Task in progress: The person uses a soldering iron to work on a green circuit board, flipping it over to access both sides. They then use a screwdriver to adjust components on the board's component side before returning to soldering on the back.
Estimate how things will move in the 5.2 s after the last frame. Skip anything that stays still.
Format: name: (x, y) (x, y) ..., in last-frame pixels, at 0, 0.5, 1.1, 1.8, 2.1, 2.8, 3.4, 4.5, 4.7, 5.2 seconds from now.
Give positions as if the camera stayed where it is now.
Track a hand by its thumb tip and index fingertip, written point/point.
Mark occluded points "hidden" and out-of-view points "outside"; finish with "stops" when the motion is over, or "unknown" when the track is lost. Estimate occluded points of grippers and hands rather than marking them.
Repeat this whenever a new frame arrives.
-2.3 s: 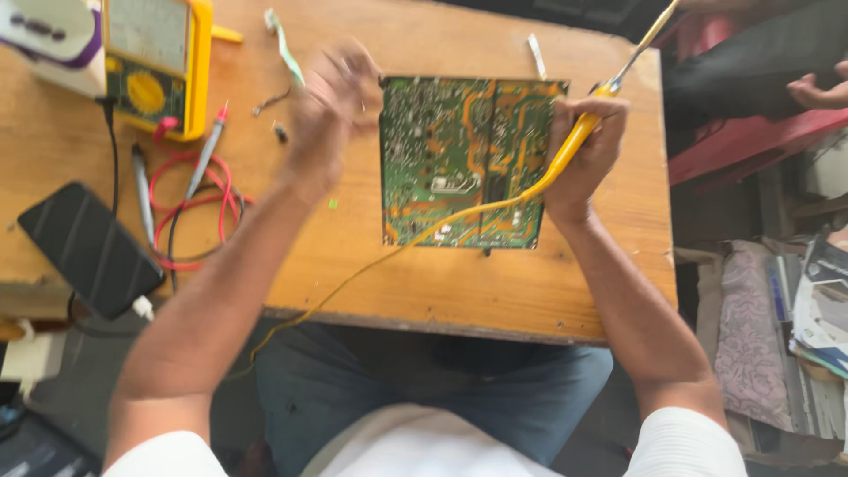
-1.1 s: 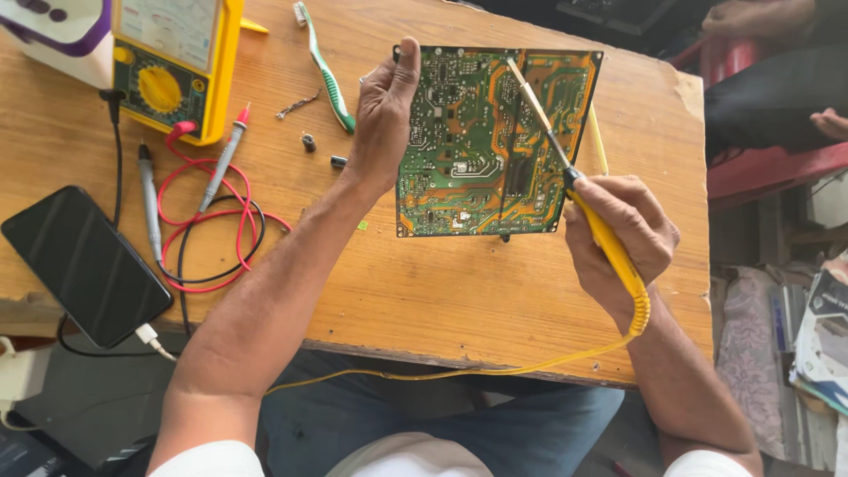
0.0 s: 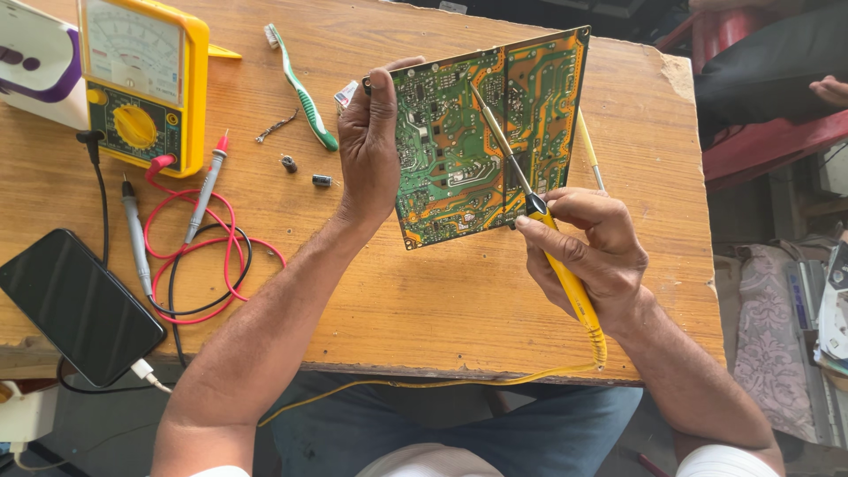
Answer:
right hand: (526, 235)/(520, 225) (530, 241)/(513, 232) (529, 245)/(510, 237) stops

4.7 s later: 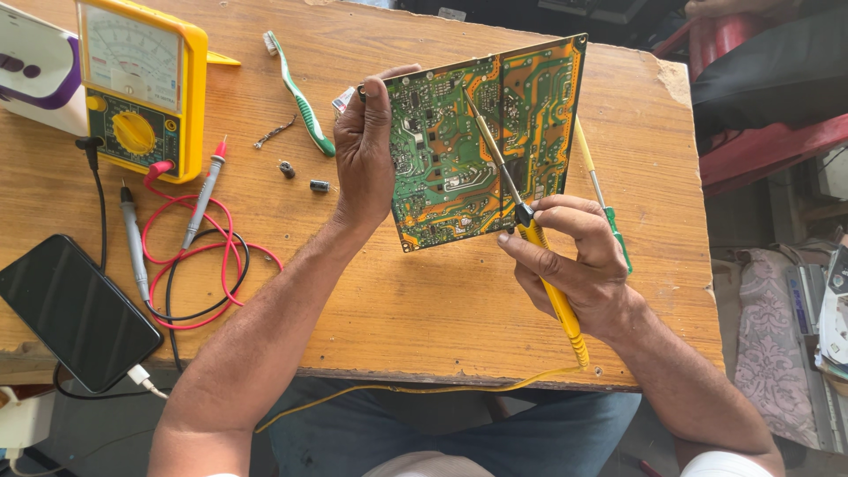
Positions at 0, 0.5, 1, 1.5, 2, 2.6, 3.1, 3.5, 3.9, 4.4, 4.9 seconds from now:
green and brown circuit board: (478, 142) (478, 143) (476, 141) (475, 141) (466, 137) (452, 136) (465, 137) (471, 137) stops
yellow soldering iron: (531, 229) (534, 230) (588, 204) (594, 184) (735, 173) (609, 163) (586, 201) (545, 207) (543, 211) (540, 217) (535, 215)
left hand: (375, 90)/(416, 80) (374, 91)/(415, 81) (371, 90)/(413, 79) (369, 88)/(412, 78) (361, 77)/(395, 107) (342, 63)/(380, 70) (357, 66)/(393, 84) (363, 68)/(403, 83) (367, 72)/(412, 73) stops
right hand: (522, 248)/(499, 244) (524, 247)/(504, 245) (560, 207)/(565, 211) (582, 189)/(583, 192) (697, 176)/(726, 141) (593, 151)/(602, 129) (571, 204)/(588, 188) (531, 216)/(527, 212) (530, 217)/(523, 216) (532, 223)/(516, 223) (526, 225)/(510, 222)

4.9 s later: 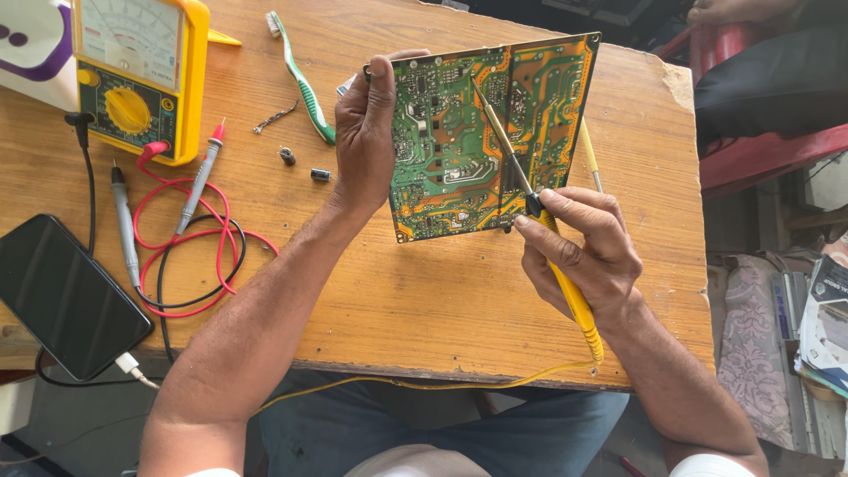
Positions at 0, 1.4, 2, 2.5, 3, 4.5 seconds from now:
green and brown circuit board: (485, 138) (489, 139) (493, 141) (494, 142) (492, 142) (501, 146)
yellow soldering iron: (542, 220) (545, 222) (551, 228) (556, 229) (566, 226) (564, 224)
left hand: (378, 68)/(425, 65) (383, 70)/(428, 72) (387, 73)/(431, 74) (388, 73)/(433, 76) (386, 69)/(422, 97) (396, 72)/(431, 99)
right hand: (531, 229)/(518, 226) (534, 230)/(519, 229) (540, 237)/(528, 235) (548, 237)/(533, 235) (554, 230)/(557, 220) (551, 226)/(558, 216)

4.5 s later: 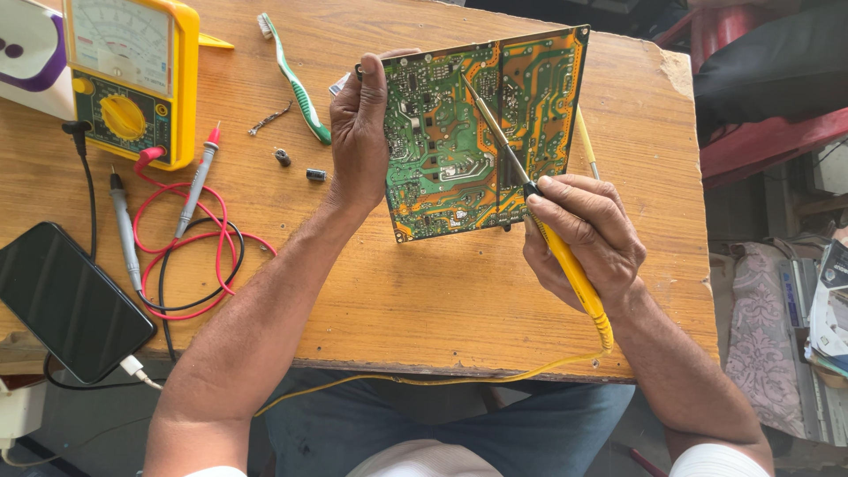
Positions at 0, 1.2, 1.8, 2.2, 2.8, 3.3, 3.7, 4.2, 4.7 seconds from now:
yellow soldering iron: (539, 208) (547, 207) (545, 207) (549, 204) (548, 205) (550, 204) (548, 205) (553, 204) (563, 202)
left hand: (371, 64)/(409, 90) (375, 65)/(418, 75) (376, 65)/(417, 87) (377, 69)/(418, 87) (378, 68)/(415, 94) (379, 67)/(418, 93) (380, 69)/(418, 89) (382, 68)/(425, 78) (382, 67)/(420, 89)
right hand: (528, 211)/(532, 200) (538, 213)/(542, 199) (538, 211)/(538, 200) (539, 210)/(542, 198) (540, 209)/(541, 198) (540, 207)/(543, 196) (538, 210)/(541, 199) (543, 206)/(547, 197) (552, 203)/(557, 194)

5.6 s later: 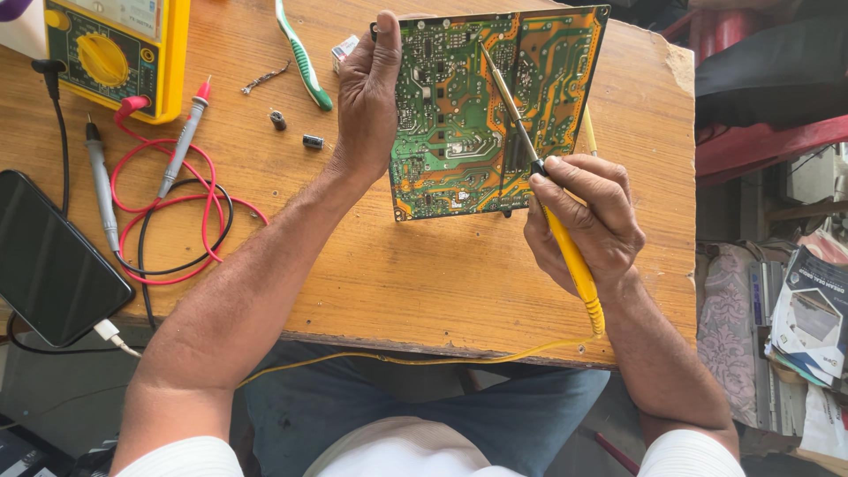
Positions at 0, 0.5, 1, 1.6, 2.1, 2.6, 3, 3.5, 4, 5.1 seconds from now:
green and brown circuit board: (488, 114) (487, 113) (456, 85) (490, 193) (456, 198) (449, 194) (440, 179) (445, 189) stops
yellow soldering iron: (545, 186) (564, 185) (629, 133) (630, 108) (610, 104) (591, 100) (575, 97) (563, 103) (437, 160) (555, 160)
left hand: (386, 28)/(418, 66) (382, 29)/(419, 61) (389, 24)/(389, 31) (467, 225)/(494, 205) (422, 268)/(466, 218) (418, 266)/(475, 210) (422, 243)/(483, 201) (478, 234)/(508, 166) (448, 238)/(422, 157) (393, 127)/(374, 133)
right hand: (534, 191)/(535, 182) (546, 185)/(550, 178) (609, 130)/(621, 112) (609, 105)/(612, 98) unknown

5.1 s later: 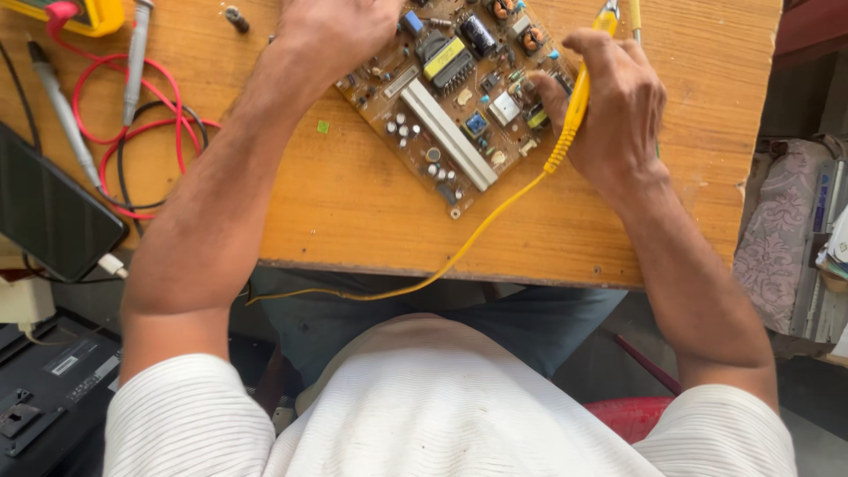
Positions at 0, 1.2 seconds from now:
yellow soldering iron: (599, 33) (619, 58)
right hand: (540, 77)/(575, 50) (582, 84)/(587, 81)

